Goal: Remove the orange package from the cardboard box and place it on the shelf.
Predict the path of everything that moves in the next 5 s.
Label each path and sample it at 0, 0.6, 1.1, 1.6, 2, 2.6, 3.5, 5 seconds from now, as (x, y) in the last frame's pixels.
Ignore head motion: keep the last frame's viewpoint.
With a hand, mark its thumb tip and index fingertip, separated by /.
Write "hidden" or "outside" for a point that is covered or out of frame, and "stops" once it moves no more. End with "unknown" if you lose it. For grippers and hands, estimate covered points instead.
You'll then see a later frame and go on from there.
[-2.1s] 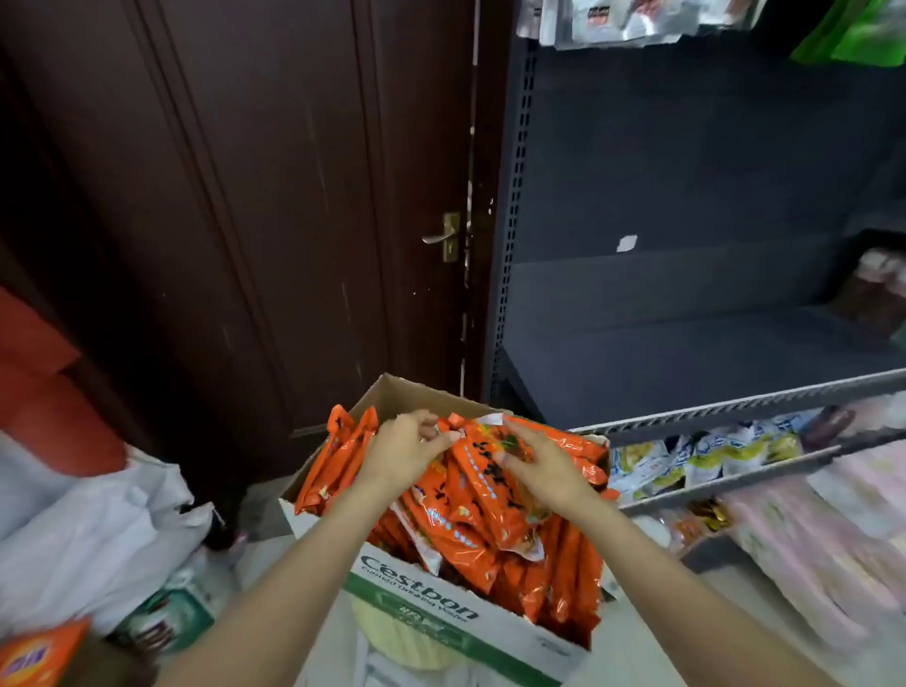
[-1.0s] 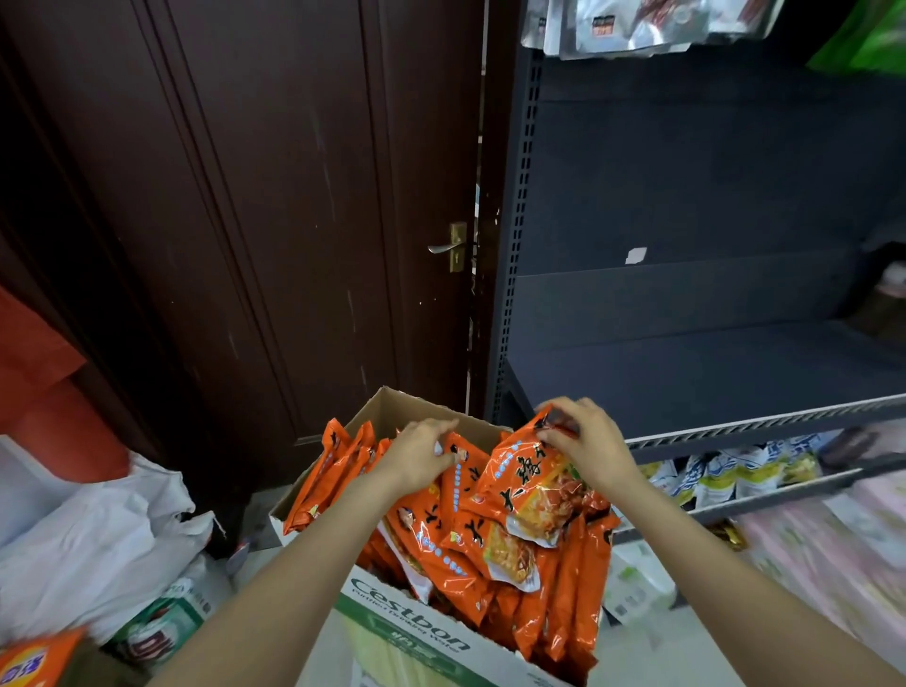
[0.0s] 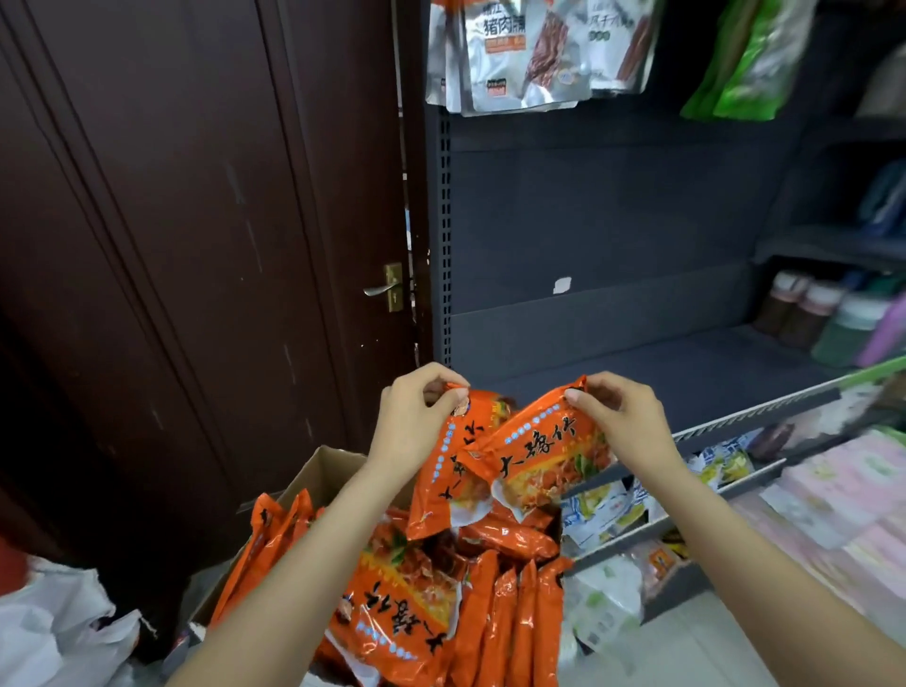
orange noodle packet: (542, 452) (736, 404) (744, 347) (725, 330) (715, 320) (702, 332) (704, 329) hidden
orange noodle packet: (456, 465) (734, 400) (736, 327) (717, 317) (724, 300) (707, 304) (711, 303) hidden
left hand: (463, 388)/(472, 388) (731, 338)/(736, 337) (749, 287)/(754, 285) (728, 285)/(733, 283) (724, 283)/(731, 279) (712, 294)/(697, 293) (716, 295)/(708, 288) (479, 516)/(448, 503)
right hand: (567, 390)/(568, 395) (806, 339)/(808, 337) (785, 292)/(785, 286) (760, 282)/(755, 277) (744, 281)/(738, 276) (725, 297)/(721, 292) (731, 296)/(719, 286) (506, 478)/(480, 469)

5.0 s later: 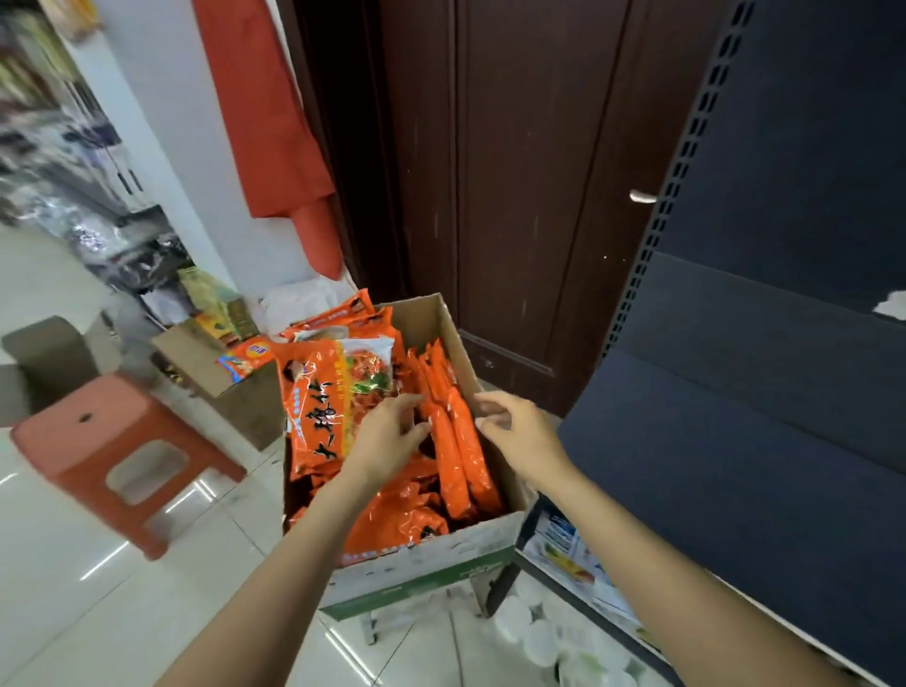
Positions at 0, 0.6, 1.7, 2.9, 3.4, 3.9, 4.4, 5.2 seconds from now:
orange noodle packet: (476, 453) (481, 450) outside outside outside outside outside outside
orange noodle packet: (449, 460) (443, 460) outside outside outside outside outside outside
left hand: (426, 421)/(424, 392) (440, 407)/(443, 400) outside outside outside outside outside outside
right hand: (478, 421)/(471, 394) (475, 423)/(473, 400) outside outside outside outside outside outside

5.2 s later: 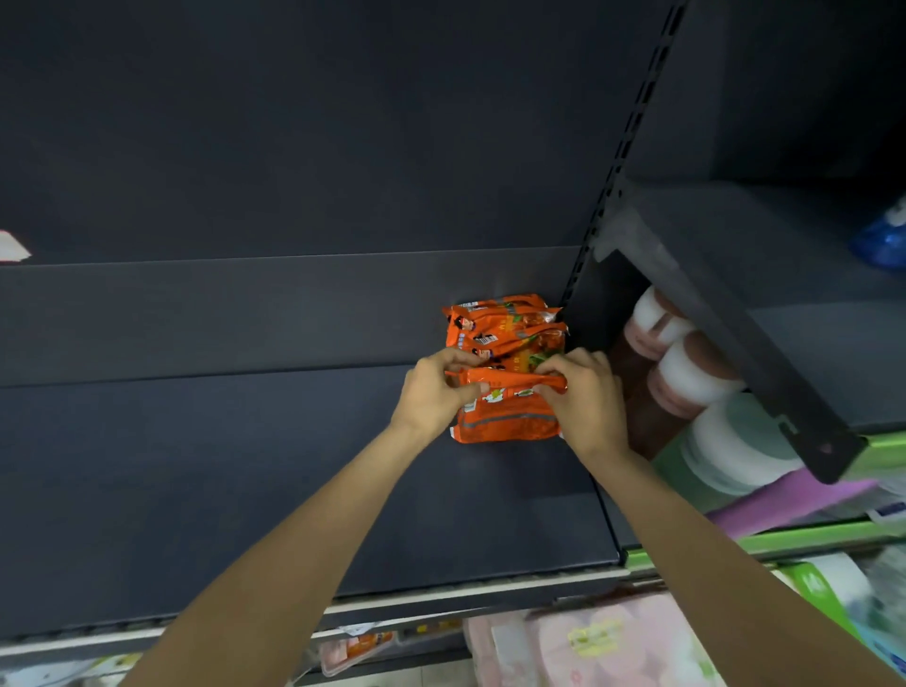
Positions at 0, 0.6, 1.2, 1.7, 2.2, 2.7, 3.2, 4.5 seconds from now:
orange noodle packet: hidden hidden hidden hidden hidden outside outside (95, 488)
left hand: (489, 385)/(484, 363) (482, 386)/(477, 387) (462, 364)/(459, 341) (20, 448)/(28, 435) outside outside outside outside
right hand: (537, 385)/(538, 370) (539, 401)/(562, 366) (504, 359)/(507, 339) (154, 442)/(138, 430) outside outside outside (98, 444)/(100, 415)

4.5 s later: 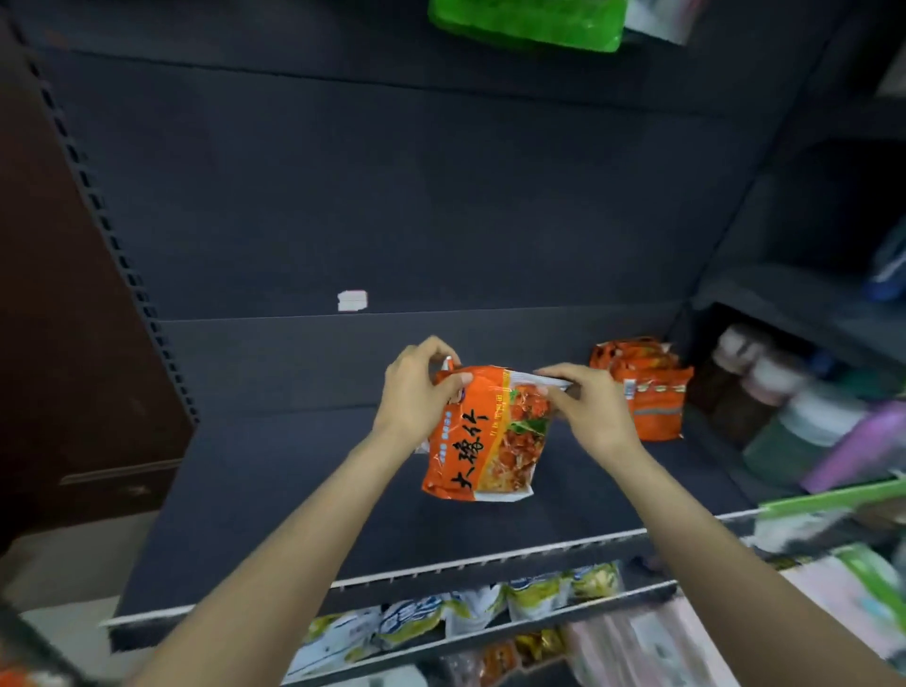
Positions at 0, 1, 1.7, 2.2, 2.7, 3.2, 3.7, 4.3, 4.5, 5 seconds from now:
orange noodle packet: (488, 433) (562, 381) (559, 369) stops
bunch of orange noodle packets: hidden hidden hidden outside outside outside outside (99, 512) (296, 470) (513, 417)
left hand: (468, 372)/(456, 368) (539, 347)/(537, 335) (514, 343)/(517, 338) (119, 561)/(128, 555) outside outside outside outside (235, 460)/(220, 416) (510, 385)/(501, 347)
right hand: (541, 389)/(532, 376) (598, 340)/(591, 336) (551, 338)/(541, 330) (232, 497)/(214, 493) outside outside outside (111, 497)/(163, 442) (329, 452)/(359, 400) (553, 382)/(562, 356)

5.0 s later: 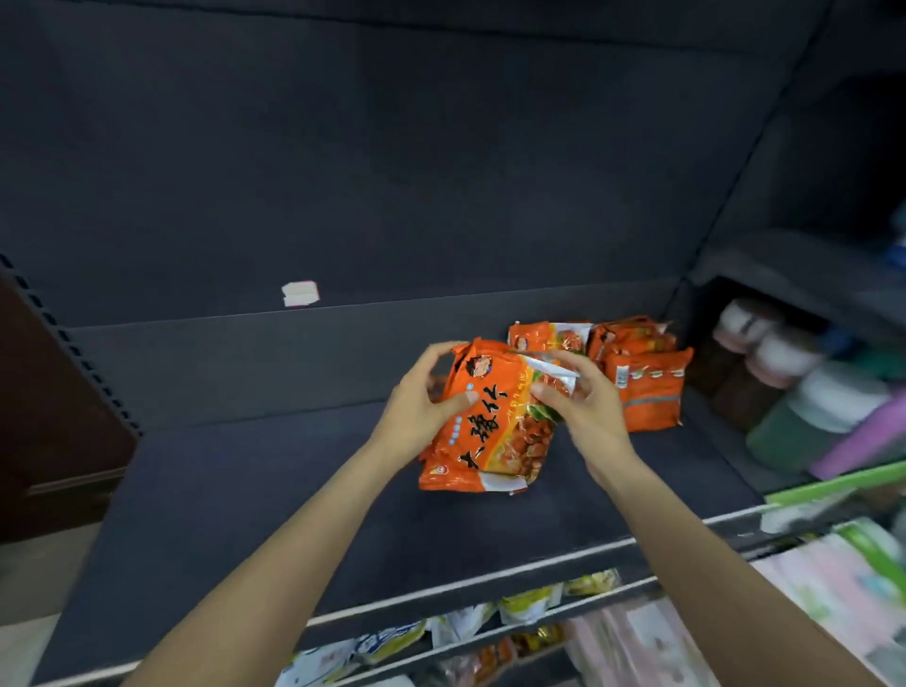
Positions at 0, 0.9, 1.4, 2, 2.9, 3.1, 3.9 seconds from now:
bunch of orange noodle packets: (491, 419) (554, 400) (548, 382) stops
left hand: (481, 392)/(468, 347) (547, 369)/(532, 336) (522, 365)/(517, 351) outside outside outside outside
right hand: (532, 384)/(543, 352) (581, 364)/(580, 339) (551, 357)/(542, 345) (14, 659)/outside outside outside outside

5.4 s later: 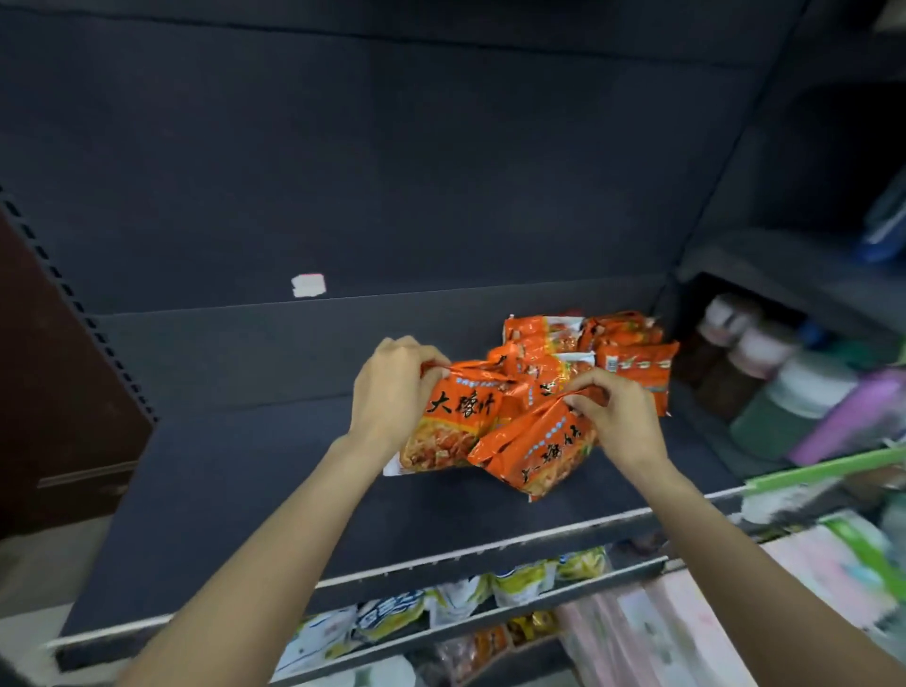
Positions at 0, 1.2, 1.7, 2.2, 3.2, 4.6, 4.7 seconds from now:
bunch of orange noodle packets: (541, 446) (578, 418) (602, 403) (602, 403) (602, 403) hidden hidden
bunch of orange noodle packets: (453, 418) (497, 417) (519, 418) (607, 449) (616, 469) hidden hidden
left hand: (443, 363)/(449, 360) (463, 386)/(463, 382) (465, 387)/(474, 384) (556, 413)/(561, 406) (384, 457)/(379, 444) outside outside
right hand: (565, 398)/(562, 391) (548, 394)/(514, 362) (537, 399)/(534, 332) (611, 419)/(604, 378) (446, 454)/(426, 436) outside outside

